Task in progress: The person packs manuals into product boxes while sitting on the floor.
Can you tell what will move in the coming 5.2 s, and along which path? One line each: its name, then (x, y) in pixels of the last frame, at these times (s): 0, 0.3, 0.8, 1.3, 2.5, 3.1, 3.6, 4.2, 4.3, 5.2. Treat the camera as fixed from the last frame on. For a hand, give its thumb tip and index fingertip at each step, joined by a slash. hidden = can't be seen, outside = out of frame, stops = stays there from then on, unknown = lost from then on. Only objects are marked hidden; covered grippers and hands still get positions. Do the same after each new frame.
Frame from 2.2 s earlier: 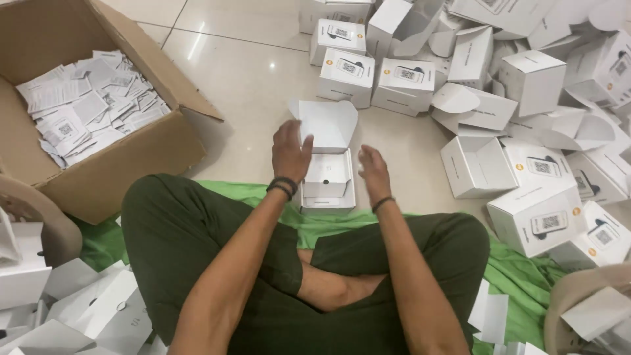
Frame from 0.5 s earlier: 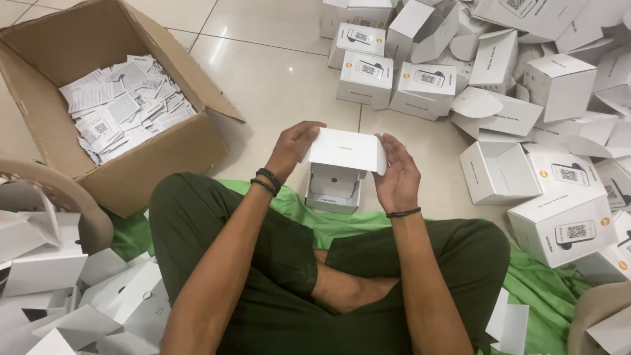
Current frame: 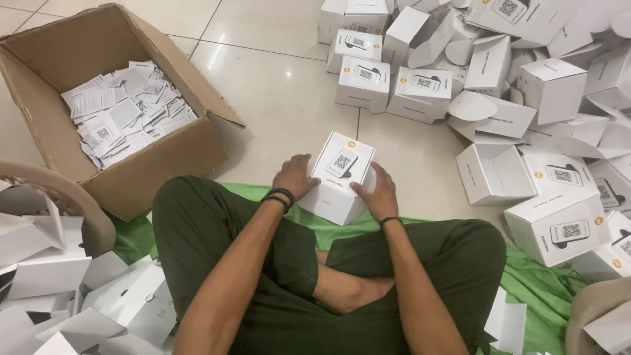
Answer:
white product box: (338, 177) (345, 175) (356, 160) (354, 162) (354, 148) (353, 144) (251, 55) hidden hidden hidden
white product box: (363, 84) (363, 84) (363, 84) (363, 84) (363, 84) (363, 84) (363, 84) (363, 84) (363, 84) (357, 96)
left hand: (318, 181)/(307, 154) (322, 162)/(316, 172) (330, 150)/(327, 151) (327, 143)/(322, 162) (343, 156)/(322, 130) (322, 144)/(314, 142) (285, 153)/(268, 149) (322, 149)/(311, 139) (330, 146)/(319, 136) (355, 126)/(349, 124)
right hand: (353, 185)/(373, 164) (379, 167)/(375, 164) (398, 159)/(393, 144) (400, 161)/(387, 145) (378, 168)/(400, 161) (371, 168)/(383, 165) (297, 145)/(296, 153) (341, 171)/(337, 157) (359, 171)/(356, 158) (391, 136)/(389, 130)

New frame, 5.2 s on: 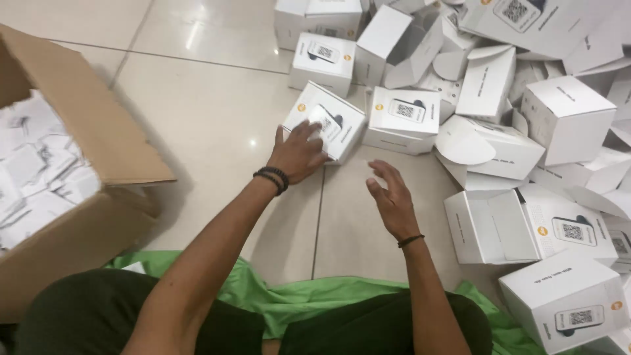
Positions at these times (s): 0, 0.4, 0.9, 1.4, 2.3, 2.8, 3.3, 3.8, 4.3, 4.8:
white product box: (323, 122) (325, 117) (318, 124) (321, 178) (312, 209) (325, 208) stops
bunch of white paper manuals: hidden hidden hidden hidden hidden hidden hidden (73, 153) (84, 140) (73, 151)
left hand: (325, 157)/(319, 150) (292, 175)/(287, 162) (324, 167)/(321, 164) (217, 100)/(257, 98) (277, 185)/(272, 156) (57, 160)/(42, 149) (102, 211)/(88, 189) (36, 153)/(31, 151) (43, 145)/(43, 131) (8, 124)/(16, 121)
right hand: (367, 181)/(367, 167) (354, 192)/(370, 171) (376, 181)/(385, 167) (384, 177)/(380, 171) (287, 260)/(284, 253) (96, 225)/(94, 212) (79, 214)/(91, 214) (94, 173)/(101, 154) (78, 149)/(83, 138) (74, 156)/(85, 149)

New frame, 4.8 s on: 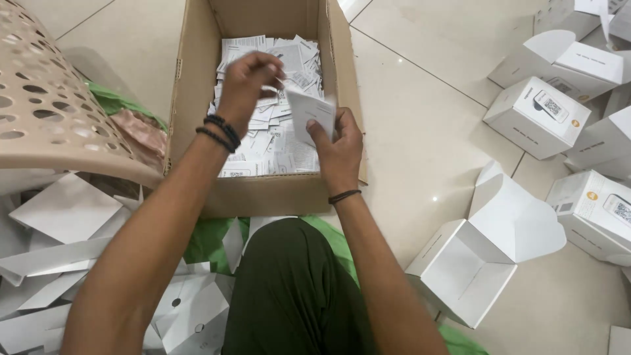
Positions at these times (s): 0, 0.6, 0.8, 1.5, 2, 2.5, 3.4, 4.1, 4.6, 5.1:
white product box: (466, 264) (466, 264) (466, 264) (466, 264) (466, 264) (466, 264) (466, 264) (481, 274) stops
bunch of white paper manuals: (312, 116) (325, 119) (328, 121) (339, 122) (338, 120) (337, 121) (475, 225) (460, 260) (475, 290) (475, 290)
left hand: (273, 68)/(279, 69) (240, 114)/(241, 111) (249, 94)/(242, 90) (283, 81)/(290, 81) (276, 109)/(274, 100) (272, 106)/(274, 100) (444, 191)/(438, 191) (458, 276)/(449, 242) outside outside
right hand: (312, 122)/(319, 118) (330, 121)/(340, 122) (334, 122)/(344, 110) (349, 120)/(354, 102) (347, 119)/(349, 108) (344, 120)/(347, 108) (479, 222)/(485, 215) (450, 263)/(470, 250) outside outside

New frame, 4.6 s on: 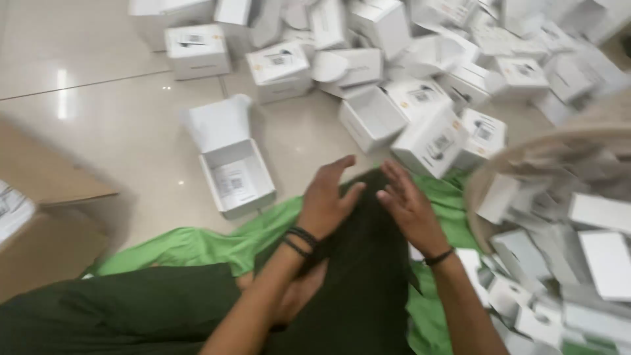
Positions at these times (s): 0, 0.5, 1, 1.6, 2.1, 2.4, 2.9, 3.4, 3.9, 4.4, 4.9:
white product box: (236, 173) (236, 173) (236, 173) (236, 173) (233, 180) (237, 176) (230, 181) (195, 223) stops
white cardboard insert with slot: hidden (430, 246) (428, 201) (231, 176) (221, 183) (223, 180) (225, 184) (185, 233) (185, 233) (185, 233) hidden
white cardboard insert with round hole: hidden hidden hidden hidden hidden hidden hidden hidden outside outside (207, 242)
left hand: (362, 189)/(352, 160) (437, 223)/(434, 204) (396, 219)/(400, 192) (230, 185)/(219, 182) (229, 208)/(206, 196) (229, 211)/(209, 196) (223, 211)/(200, 197) outside outside outside (155, 226)/(167, 185)
right hand: (382, 194)/(388, 161) (416, 258)/(437, 235) (455, 196)/(436, 186) (239, 184)/(260, 140) (236, 175)/(226, 161) (231, 170)/(215, 159) (234, 183)/(227, 179) outside outside outside (174, 212)/(178, 189)

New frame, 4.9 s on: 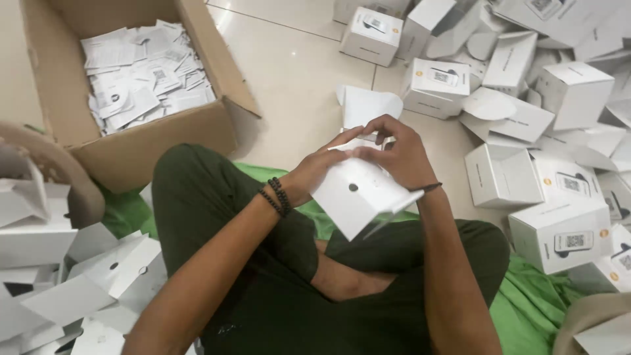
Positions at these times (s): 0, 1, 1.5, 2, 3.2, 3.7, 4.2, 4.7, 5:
white product box: (370, 123) (370, 123) (370, 123) (370, 123) (357, 168) (354, 161) (357, 161) (355, 170) (353, 158)
white cardboard insert with round hole: (361, 189) (381, 162) (375, 161) (367, 162) (356, 169) (354, 165) (354, 165) hidden hidden
left hand: (351, 152)/(363, 130) (369, 167)/(355, 126) (363, 164)/(351, 124) (359, 169)/(348, 128) (347, 166)/(338, 124) (326, 98)/(333, 106) (313, 107)/(329, 110) (351, 148)/(349, 138) (341, 177)/(349, 156)
right hand: (357, 152)/(368, 137) (416, 155)/(404, 139) (414, 147)/(400, 141) (392, 147)/(395, 147) (366, 186)/(387, 157) (414, 105)/(388, 111) (440, 131)/(401, 121) (389, 156)/(388, 143) (376, 178)/(378, 158)

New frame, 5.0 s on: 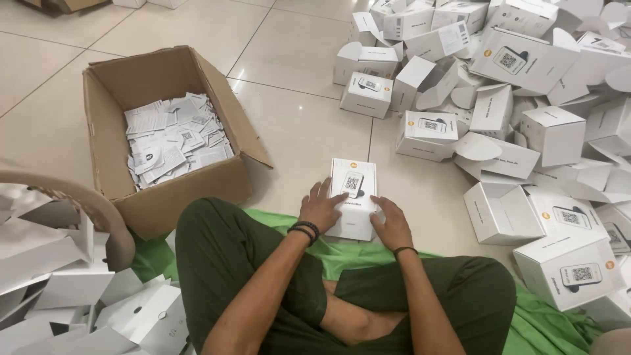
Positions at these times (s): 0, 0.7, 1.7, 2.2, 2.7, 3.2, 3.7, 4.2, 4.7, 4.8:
white product box: (351, 197) (368, 195) (361, 195) (364, 183) (340, 145) hidden hidden hidden hidden hidden
white product box: (427, 135) (427, 135) (427, 135) (427, 135) (427, 135) (427, 135) (427, 135) (431, 121) (424, 141) (416, 152)
left hand: (339, 215)/(346, 196) (348, 181)/(339, 174) (348, 212)/(338, 185) (345, 180)/(334, 167) (320, 159)/(314, 150) (324, 160)/(323, 153) (378, 179)/(377, 172) (425, 153)/(427, 128) (403, 169)/(409, 146) (390, 176)/(400, 157)
right hand: (372, 216)/(373, 197) (399, 192)/(400, 182) (379, 210)/(391, 192) (377, 191)/(399, 199) (351, 173)/(362, 165) (323, 192)/(320, 178) (410, 196)/(412, 185) (444, 156)/(452, 153) (449, 159)/(454, 156) (441, 167)/(446, 165)

